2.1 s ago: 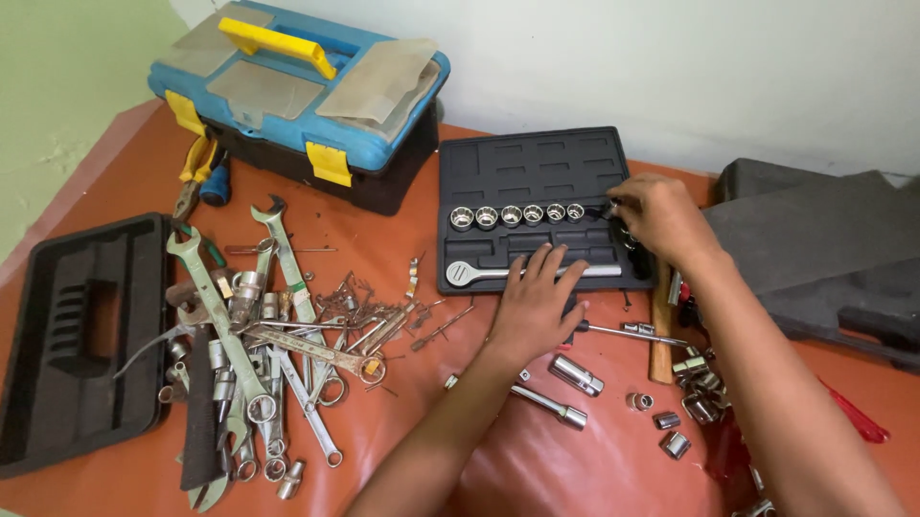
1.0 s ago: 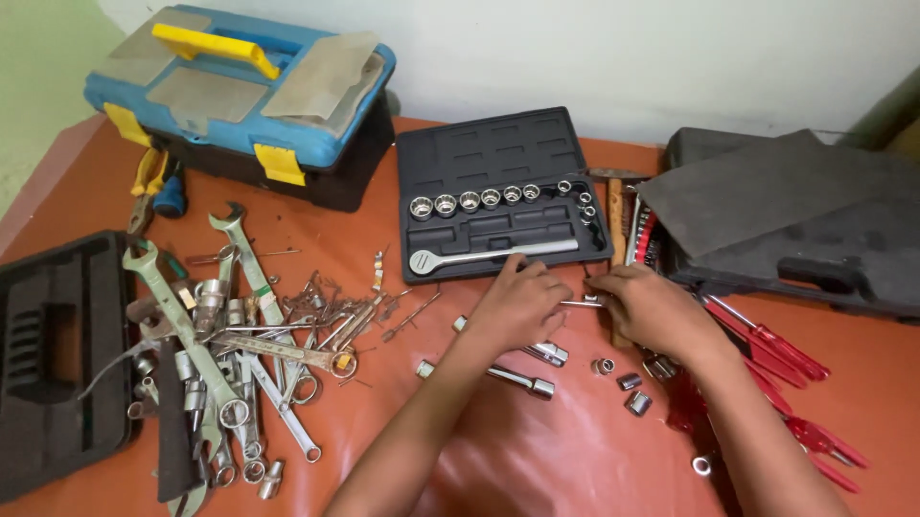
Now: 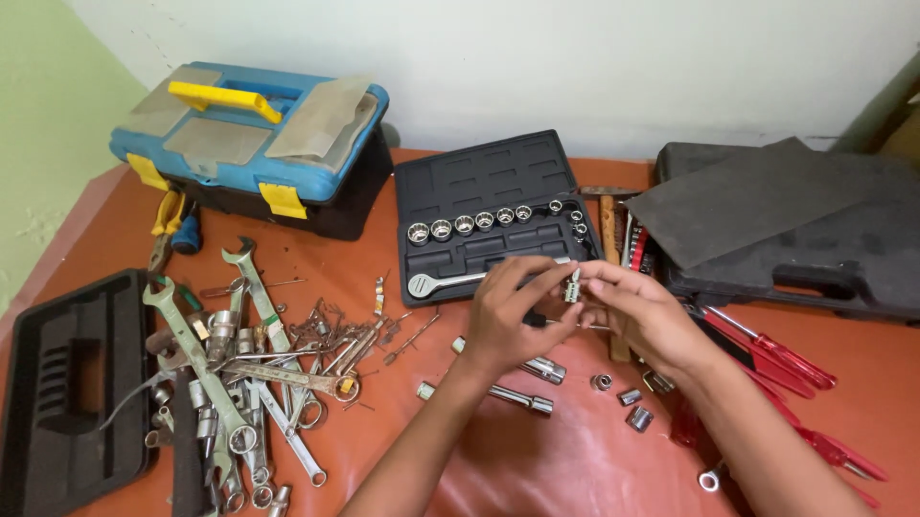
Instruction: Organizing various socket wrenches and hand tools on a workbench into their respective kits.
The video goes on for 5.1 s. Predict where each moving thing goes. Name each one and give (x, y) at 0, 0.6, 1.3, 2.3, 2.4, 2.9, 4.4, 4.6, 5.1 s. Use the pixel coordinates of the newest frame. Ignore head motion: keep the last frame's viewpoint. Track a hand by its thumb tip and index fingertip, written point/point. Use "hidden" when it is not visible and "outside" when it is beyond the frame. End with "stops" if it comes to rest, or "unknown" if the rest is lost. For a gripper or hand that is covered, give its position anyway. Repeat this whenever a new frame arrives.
stepped chrome socket: (572, 289) (581, 287) (583, 291) (587, 293) (586, 293) (592, 295) (593, 274) (595, 274) (601, 280)
left hand: (573, 305)/(571, 264) (582, 311)/(583, 262) (573, 306)/(584, 263) (572, 299)/(589, 270) (573, 299)/(590, 270) (577, 297)/(595, 274) (576, 292)/(568, 279) (589, 298)/(583, 280) (593, 304)/(590, 289)
right hand: (595, 282)/(567, 278) (598, 281)/(568, 266) (598, 305)/(576, 257) (597, 318)/(579, 251) (597, 318)/(580, 252) (604, 317)/(580, 262) (610, 283)/(595, 257) (614, 282)/(599, 254) (620, 286)/(602, 265)

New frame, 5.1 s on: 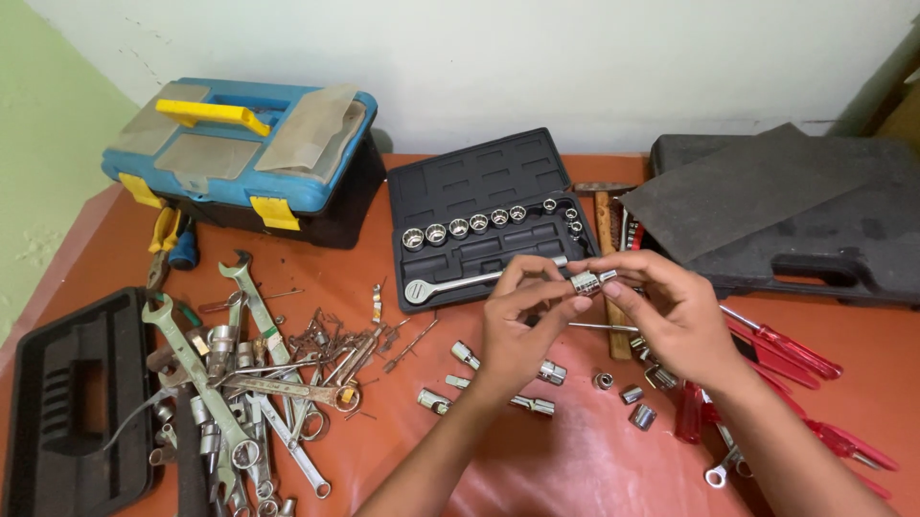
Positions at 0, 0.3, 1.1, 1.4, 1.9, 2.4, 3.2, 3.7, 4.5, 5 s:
stepped chrome socket: (591, 281) (591, 283) (577, 359) stops
short chrome socket: (602, 381) (602, 381) (602, 381) (602, 381) (602, 381) (586, 385) (591, 356) (580, 343) (516, 375) (523, 365)
short chrome extension bar: (466, 355) (466, 355) (466, 355) (466, 355) (468, 366) (466, 362) (472, 358) (475, 355) (440, 361) (447, 362)
left hand: (584, 305)/(580, 291) (584, 309)/(576, 292) (538, 314)/(539, 306) (528, 329)/(519, 324) (461, 364)/(469, 335) (453, 370)/(453, 338) (449, 325)/(452, 325) (479, 366)/(483, 344) (538, 395)/(516, 370) (520, 373)/(509, 358)
right hand: (609, 287)/(590, 266) (613, 286)/(594, 269) (577, 367)/(558, 346) (599, 353)/(581, 332) (598, 397)/(582, 364) (587, 390)/(590, 379) (583, 338)/(588, 336) (582, 350)/(575, 332) (540, 364)/(525, 349) (540, 372)/(526, 356)

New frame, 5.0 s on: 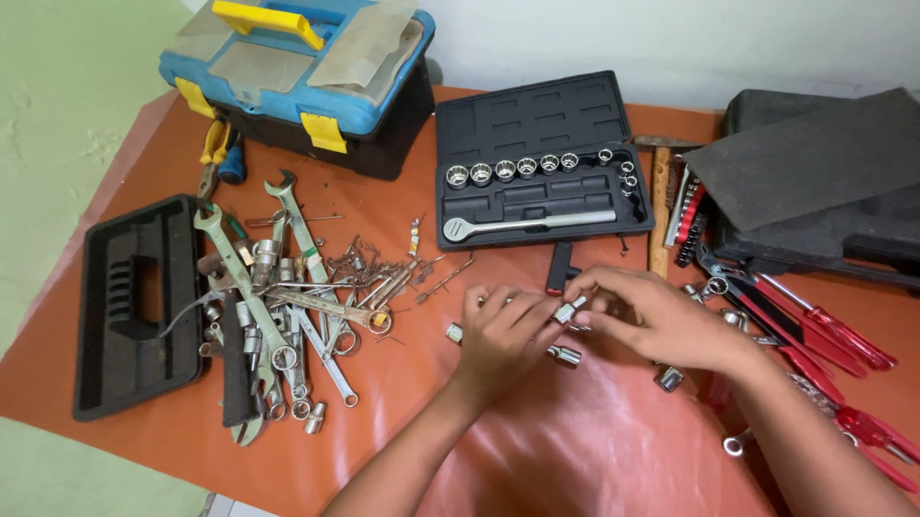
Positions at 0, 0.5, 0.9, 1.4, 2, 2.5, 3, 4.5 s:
short chrome socket: (569, 309) (668, 232) (664, 213) (647, 190) (636, 192) stops
wide chrome socket: (668, 378) (668, 378) (668, 378) (668, 378) (668, 378) (668, 378) (670, 375) (657, 291)
left hand: (562, 319)/(554, 302) (607, 274)/(604, 246) (622, 240)/(626, 205) (627, 241)/(623, 204) (627, 242)/(619, 203) (631, 242)/(624, 206) (626, 241)/(618, 203) (623, 241)/(617, 204)
right hand: (583, 320)/(570, 303) (682, 239)/(670, 221) (674, 214)/(676, 197) (651, 190)/(655, 171) (642, 194)/(640, 182) (646, 226)/(656, 197) (676, 382)/(664, 362) (663, 266)/(657, 268)

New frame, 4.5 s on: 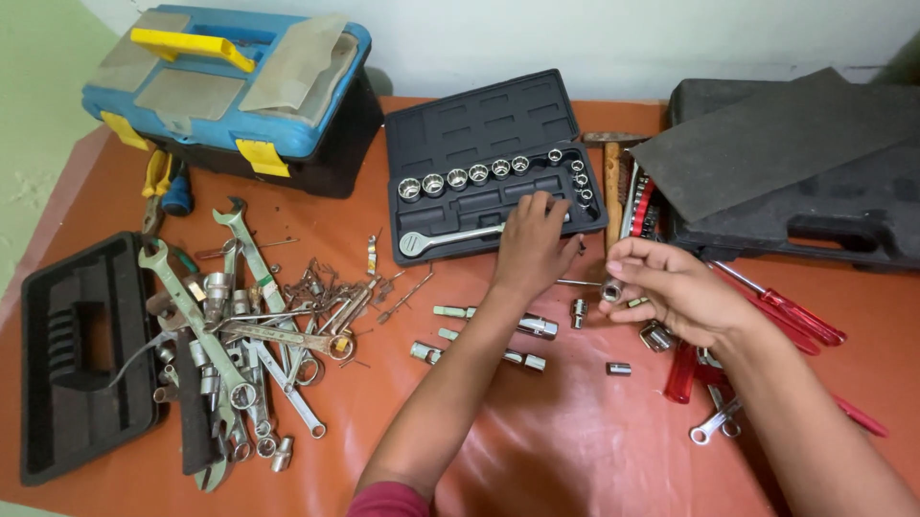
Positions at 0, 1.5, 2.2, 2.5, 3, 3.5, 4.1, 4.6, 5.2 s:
stepped chrome socket: (578, 312) (578, 312) (593, 261) (602, 250) (592, 214) (585, 224) stops
wide chrome socket: (612, 290) hidden (630, 359) (630, 359) (630, 359) hidden hidden hidden hidden
small dark steel socket: (618, 369) (618, 369) (618, 369) (618, 369) (618, 369) (618, 369) (618, 369) outside hidden
left hand: (578, 241)/(568, 205) (580, 242)/(570, 205) (578, 242)/(570, 208) (577, 244)/(568, 210) (584, 244)/(573, 213) (582, 246)/(572, 214) (581, 274)/(581, 234) outside (630, 487)/(659, 485)
right hand: (615, 265)/(611, 267) (591, 336)/(569, 314) (610, 256)/(593, 245) (623, 242)/(613, 230) (595, 211)/(597, 196) (561, 377)/(557, 370) (583, 382)/(573, 368) (591, 389)/(581, 378) (604, 381)/(590, 365)

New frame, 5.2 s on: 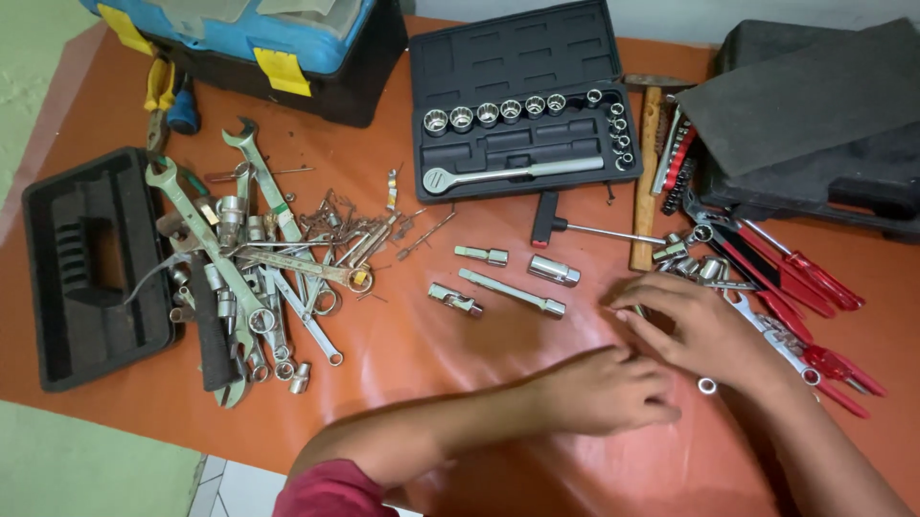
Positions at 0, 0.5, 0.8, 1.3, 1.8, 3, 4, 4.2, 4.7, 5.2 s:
small dark steel socket: hidden hidden hidden (586, 265) (586, 267) (630, 275) stops
medium chrome socket: hidden hidden hidden hidden hidden hidden (727, 239) (694, 251) (635, 275) (611, 293)
left hand: (643, 423)/(672, 422) (620, 319)/(640, 296) (607, 312)/(608, 280) (608, 314)/(607, 280) (609, 317)/(609, 283) (609, 308)/(617, 270) (612, 310)/(621, 280) (612, 309)/(620, 280) (614, 301)/(599, 265) (605, 299)/(602, 285)
right hand: (631, 323)/(617, 306) (645, 284)/(639, 266) (644, 292)/(640, 265) (630, 321)/(620, 274) (642, 299)/(632, 269) (725, 284)/(724, 255) (710, 255)/(726, 258) (688, 272)/(699, 275) (653, 276)/(642, 289) (633, 307)/(633, 278)

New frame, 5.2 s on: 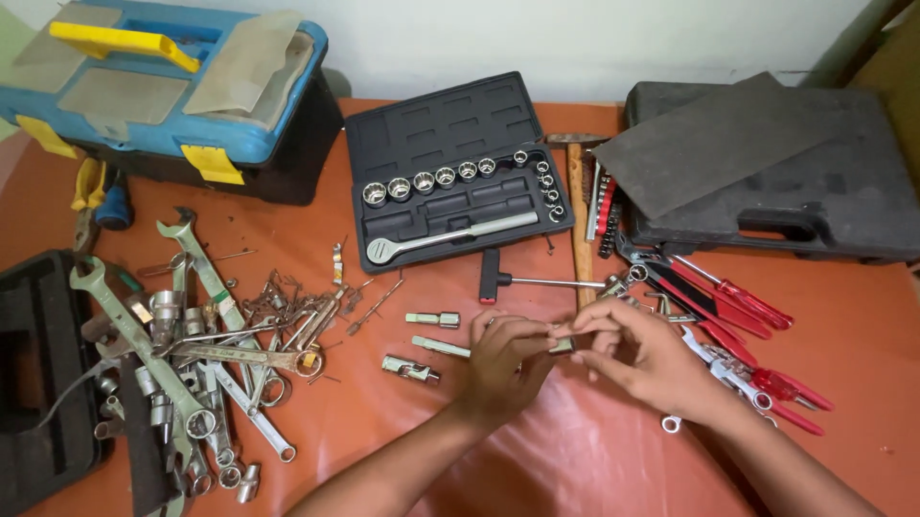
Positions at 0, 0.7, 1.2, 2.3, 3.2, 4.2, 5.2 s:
medium chrome socket: (561, 345) (659, 299) hidden hidden hidden hidden hidden
long chrome spark plug socket: (489, 324) (489, 324) (489, 324) (489, 324) (489, 324) (489, 324) (510, 312)
left hand: (556, 351)/(550, 339) (558, 349)/(552, 322) (556, 344)/(561, 333) (562, 352)/(561, 323) (558, 350)/(563, 322) (462, 291)/(463, 286) (442, 333)/(436, 313)
right hand: (583, 356)/(578, 328) (653, 313)/(650, 281) (643, 302)/(640, 270) (621, 322)/(623, 293) (631, 300)/(625, 269) (529, 399)/(518, 364) (529, 364)/(510, 335)

